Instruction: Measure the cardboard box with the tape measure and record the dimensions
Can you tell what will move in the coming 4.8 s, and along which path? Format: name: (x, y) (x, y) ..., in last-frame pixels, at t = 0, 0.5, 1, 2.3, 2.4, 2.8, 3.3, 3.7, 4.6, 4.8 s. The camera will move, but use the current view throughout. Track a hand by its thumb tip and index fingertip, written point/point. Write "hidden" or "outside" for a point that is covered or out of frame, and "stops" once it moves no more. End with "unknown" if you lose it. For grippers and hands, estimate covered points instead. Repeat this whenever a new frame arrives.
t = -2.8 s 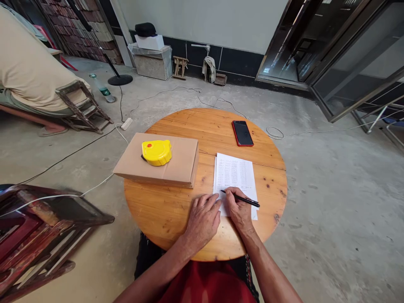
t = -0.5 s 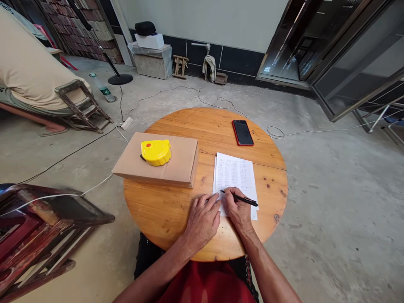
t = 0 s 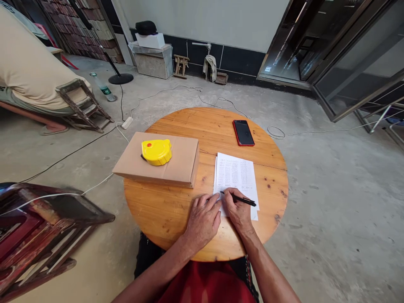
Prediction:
black pen: (239, 198) (240, 198) (240, 197) (250, 204) (264, 214) (291, 226) (266, 202) (273, 202) (284, 192) (283, 193)
left hand: (217, 212)/(223, 201) (217, 212)/(224, 201) (217, 212)/(224, 202) (216, 211)/(224, 202) (216, 211)/(224, 203) (217, 212)/(223, 204) (216, 212)/(222, 205) (214, 211)/(217, 194) (210, 210)/(211, 193) (210, 210)/(212, 193)
right hand: (227, 191)/(224, 194) (228, 191)/(225, 194) (229, 190)/(226, 193) (237, 196)/(233, 201) (249, 203)/(242, 212) (281, 219)/(270, 218) (261, 205)/(256, 203) (262, 203)/(262, 207) (273, 193)/(274, 196) (271, 194)/(271, 199)

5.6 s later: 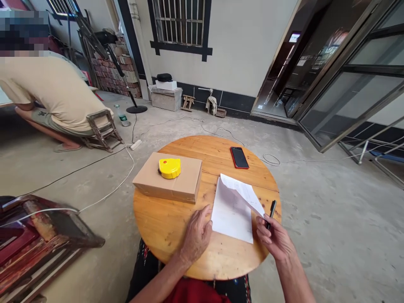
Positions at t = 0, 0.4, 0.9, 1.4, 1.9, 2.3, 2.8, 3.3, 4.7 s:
black pen: (271, 215) (268, 219) (256, 223) (256, 221) (256, 214) (266, 219) (257, 214) (264, 213) (255, 210)
left hand: (207, 223)/(210, 206) (206, 220)/(209, 207) (209, 224)/(214, 213) (210, 231)/(215, 217) (215, 232)/(219, 221) (218, 230)/(221, 224) (219, 229)/(221, 221) (219, 230)/(222, 224) (218, 228)/(220, 217)
right hand: (263, 216)/(265, 221) (258, 219)/(260, 226) (250, 227)/(254, 237) (252, 226)/(256, 235) (256, 219)/(254, 220) (262, 220)/(261, 228) (256, 219)/(256, 224) (260, 215)/(260, 221) (255, 216)/(254, 213)

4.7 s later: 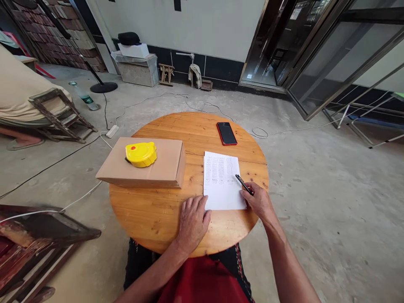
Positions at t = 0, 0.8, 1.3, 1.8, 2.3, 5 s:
black pen: (244, 185) (251, 161) (254, 154) (251, 179) (234, 183) hidden
left hand: (207, 209)/(208, 198) (208, 212)/(211, 201) (208, 211)/(212, 204) (207, 211)/(212, 204) (205, 211)/(210, 209) (142, 264)/(157, 258)
right hand: (244, 192)/(243, 189) (247, 164)/(250, 165) (249, 156)/(251, 157) (249, 181)/(260, 189) (239, 186)/(234, 187) (153, 204)/(152, 191)

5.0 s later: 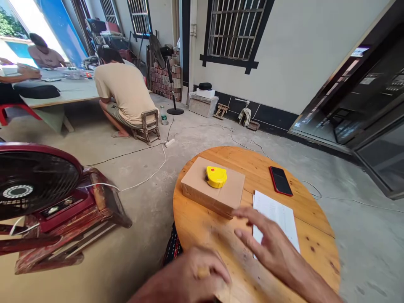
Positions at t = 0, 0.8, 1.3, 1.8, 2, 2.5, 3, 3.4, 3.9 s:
yellow tape measure: (217, 176) (252, 214) (227, 245) stops
left hand: (223, 289)/(231, 291) (192, 180)/(188, 175) (193, 222)/(182, 204) outside outside outside outside (173, 184)/(165, 173) (196, 197)/(194, 183)
right hand: (240, 231)/(232, 217) (255, 215)/(252, 205) (223, 264)/(230, 234) (257, 257)/(257, 245) (259, 252)/(256, 248) (262, 246)/(261, 245) (266, 242)/(263, 242) (249, 209)/(247, 205) (248, 215)/(249, 202)

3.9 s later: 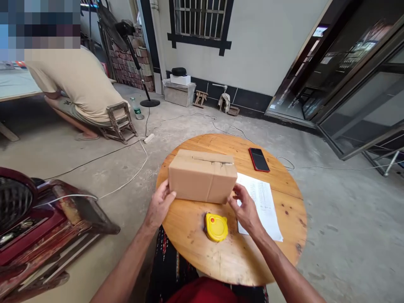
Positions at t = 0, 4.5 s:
left hand: (176, 191)/(174, 177) (185, 158)/(183, 159)

